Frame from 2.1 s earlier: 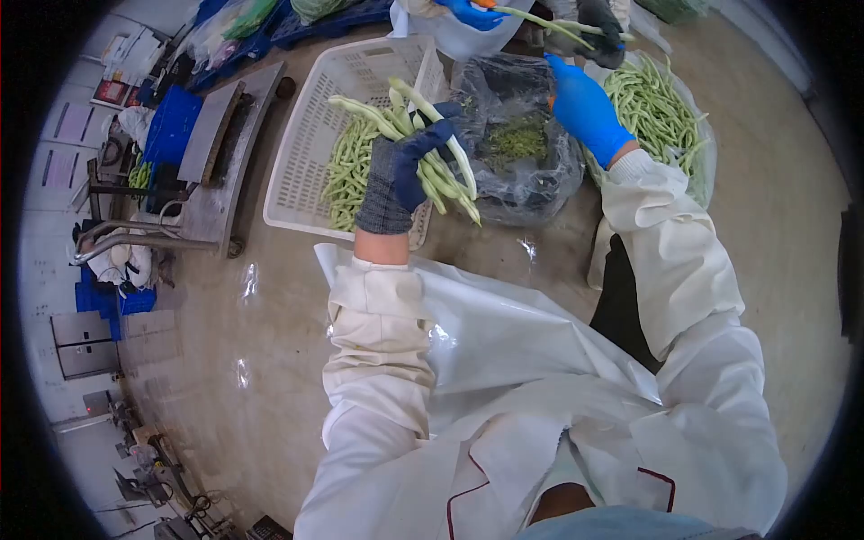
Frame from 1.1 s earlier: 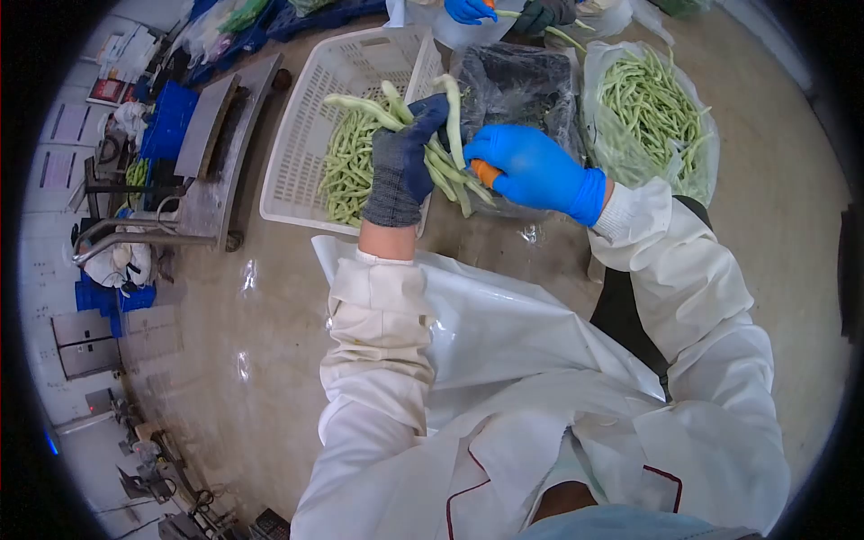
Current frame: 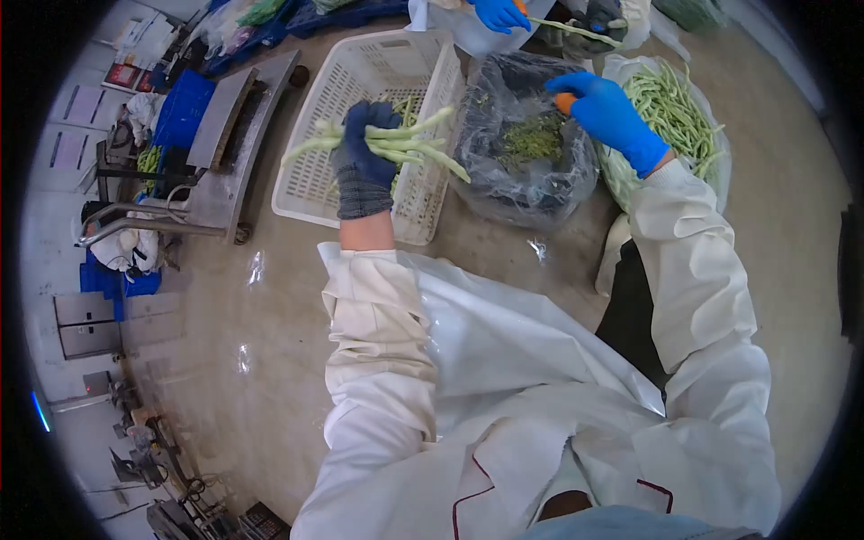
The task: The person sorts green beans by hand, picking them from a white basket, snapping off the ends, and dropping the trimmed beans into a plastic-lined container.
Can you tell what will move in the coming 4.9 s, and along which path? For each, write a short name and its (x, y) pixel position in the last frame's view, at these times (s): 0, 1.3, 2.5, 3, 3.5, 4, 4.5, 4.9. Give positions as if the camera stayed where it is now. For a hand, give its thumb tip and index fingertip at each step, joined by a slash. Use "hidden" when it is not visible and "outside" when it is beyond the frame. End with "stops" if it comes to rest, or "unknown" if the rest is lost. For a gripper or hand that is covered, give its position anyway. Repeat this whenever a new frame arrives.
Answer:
bunch of green beans: (381, 140) (427, 121) (418, 142) (468, 121) (464, 122) (321, 152) (429, 143) (474, 129)
left hand: (361, 110)/(368, 103) (464, 118)/(467, 111) (392, 103)/(405, 79) (489, 149)/(480, 128) (486, 148)/(480, 132) (327, 121)/(315, 107) (466, 140)/(466, 120) (510, 160)/(499, 143)
right hand: (565, 102)/(549, 77) (520, 141)/(507, 124) (498, 146)/(485, 128) (514, 135)/(501, 124) (525, 130)/(513, 123) (564, 119)/(562, 113) (516, 121)/(500, 94) (512, 147)/(503, 135)

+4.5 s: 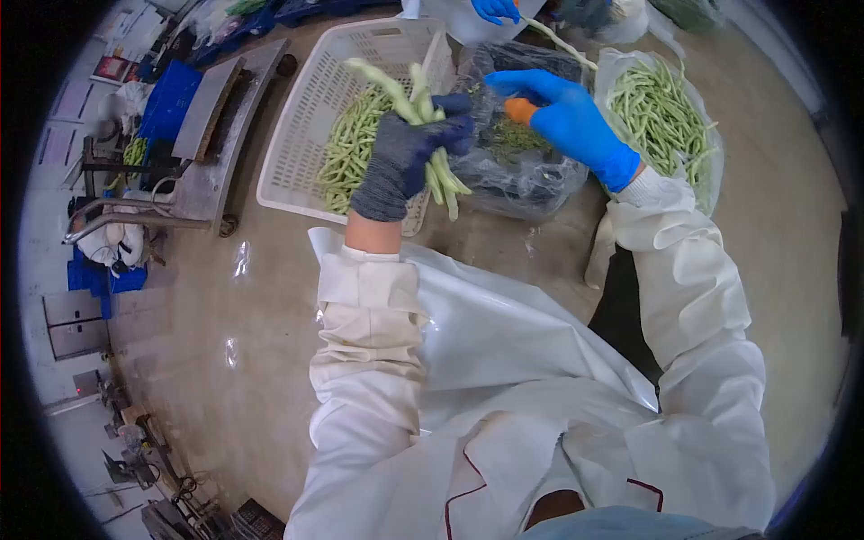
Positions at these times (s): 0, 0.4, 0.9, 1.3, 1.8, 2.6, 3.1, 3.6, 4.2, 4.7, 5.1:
bunch of green beans: (423, 130) (469, 117) (420, 104) (352, 131) (365, 101) (463, 109) (350, 124) (427, 125) (440, 111) (374, 116) (405, 113)
left hand: (461, 127)/(461, 106) (505, 149)/(494, 131) (459, 110)/(451, 82) (332, 95)/(340, 80) (406, 97)/(400, 83) (468, 138)/(459, 125) (337, 90)/(346, 70) (465, 125)/(467, 107) (474, 125)/(473, 101) (375, 78)/(385, 59) (394, 74)/(408, 45)
right hand: (513, 109)/(497, 81) (508, 135)/(499, 124) (517, 120)/(519, 121) (554, 92)/(548, 65) (524, 130)/(519, 120) (528, 118)/(514, 105) (544, 118)/(536, 105) (527, 98)/(508, 72) (527, 110)/(514, 102) (549, 113)/(536, 95) (483, 154)/(459, 134)

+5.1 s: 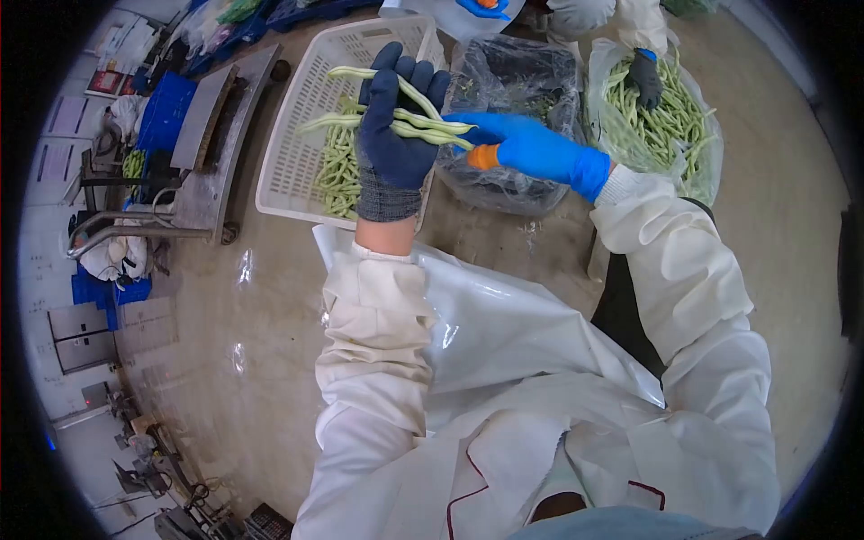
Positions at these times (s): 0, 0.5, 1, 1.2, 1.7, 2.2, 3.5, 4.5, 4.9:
bunch of green beans: (393, 119) (392, 101) (449, 113) (476, 117) (380, 116) (400, 133) (465, 108) (350, 133) (400, 120)
left hand: (379, 80)/(393, 48) (431, 111)/(423, 93) (457, 131)/(448, 124) (472, 134)/(461, 123) (408, 94)/(415, 76) (440, 127)/(443, 115) (476, 128)/(463, 118) (349, 93)/(355, 74) (414, 89)/(427, 77)
right hand: (475, 155)/(450, 135) (517, 130)/(505, 117) (519, 113)/(498, 96) (510, 129)/(500, 116) (516, 128)/(511, 122) (512, 107)/(498, 79) (507, 117)/(488, 105) (552, 97)/(547, 77) (488, 133)/(474, 116)

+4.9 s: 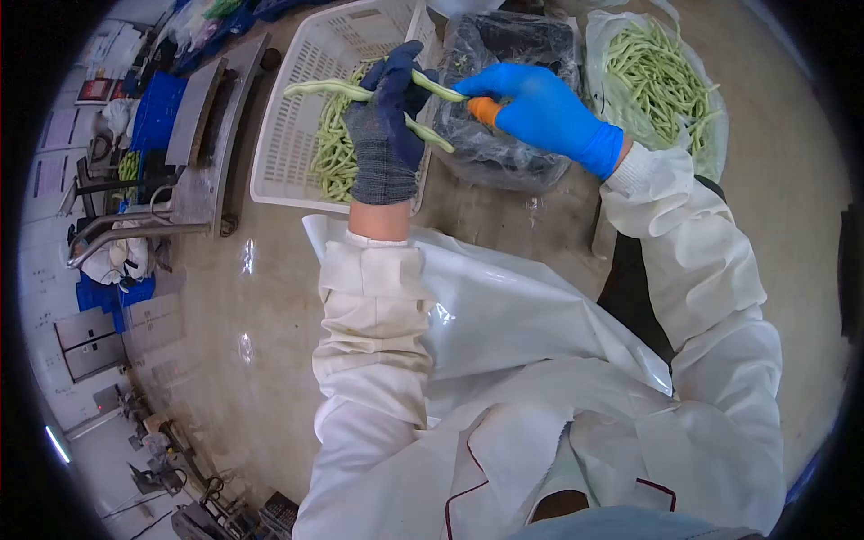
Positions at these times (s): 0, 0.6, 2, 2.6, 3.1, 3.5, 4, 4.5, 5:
bunch of green beans: (385, 99) (414, 104) (469, 98) (287, 113) (377, 87) (417, 92) (414, 103) (430, 109) (438, 125)
left hand: (397, 65)/(412, 51) (447, 94)/(459, 83) (468, 124)/(463, 103) (243, 98)/(278, 56) (319, 69)/(370, 22) (425, 68)/(447, 79) (436, 95)/(454, 83) (458, 125)/(450, 86) (443, 154)/(434, 139)
right hand: (479, 107)/(464, 90) (495, 117)/(491, 108) (520, 68)/(506, 59) (549, 96)/(545, 89) (461, 126)/(438, 125) (493, 117)/(471, 103) (495, 144)/(476, 138) (497, 118)/(481, 117) outside

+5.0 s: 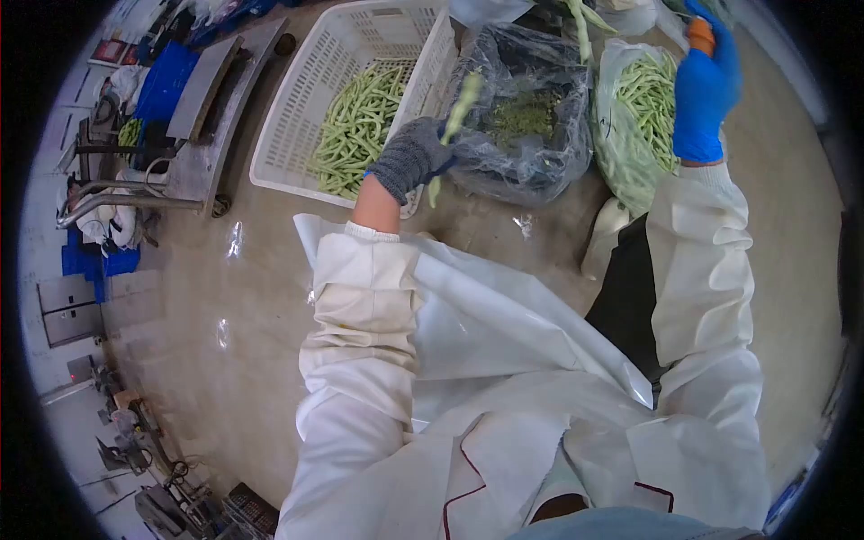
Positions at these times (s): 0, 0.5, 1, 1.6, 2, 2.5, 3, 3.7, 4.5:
bunch of green beans: (452, 128) (348, 91) hidden hidden hidden hidden hidden hidden hidden
bunch of green beans: hidden hidden hidden hidden hidden hidden (702, 156) (523, 100) (453, 83)
left hand: (453, 157)/(446, 142) (368, 122)/(321, 103) (433, 122)/(411, 89) (479, 131)/(461, 108) (485, 133)/(466, 111) (500, 138)/(482, 115) (489, 145)/(471, 121) (526, 123)/(537, 95) (454, 69)/(483, 44)
right hand: (695, 28)/(696, 12) (573, 77)/(557, 53) (709, 100)/(701, 89) (641, 145)/(639, 137) (603, 136)/(628, 119) (633, 135)/(646, 122) (699, 150)/(694, 146) (590, 166)/(556, 133) (506, 101)/(483, 96)

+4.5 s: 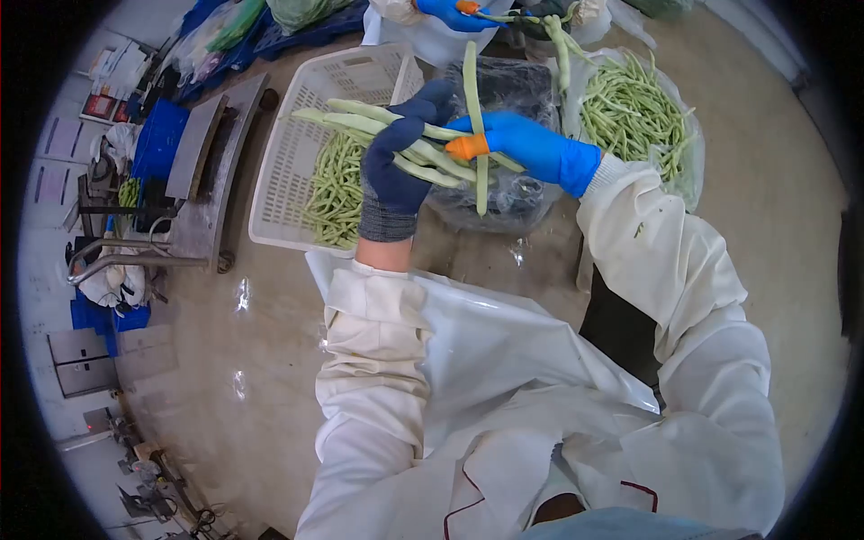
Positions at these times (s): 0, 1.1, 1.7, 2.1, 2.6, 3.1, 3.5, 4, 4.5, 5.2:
bunch of green beans: (408, 139) (432, 149) (440, 128) (351, 144) (328, 139) (408, 130) (420, 131) (405, 142) (273, 175) (409, 173)
left hand: (404, 127)/(430, 95) (461, 158)/(459, 140) (453, 158)/(436, 141) (350, 125)/(348, 107) (358, 130)/(357, 114) (416, 152)/(402, 145) (423, 156)/(408, 147) (434, 151)/(431, 130) (292, 163)/(280, 160) (430, 170)/(440, 165)
right hand: (456, 148)/(438, 144) (465, 198)/(468, 191) (473, 141)/(468, 130) (504, 137)/(489, 128) (482, 133)/(484, 130) (473, 130)/(458, 116) (472, 143)/(461, 135) (462, 145)/(449, 150) (497, 115)/(481, 93) (486, 125)/(469, 119)

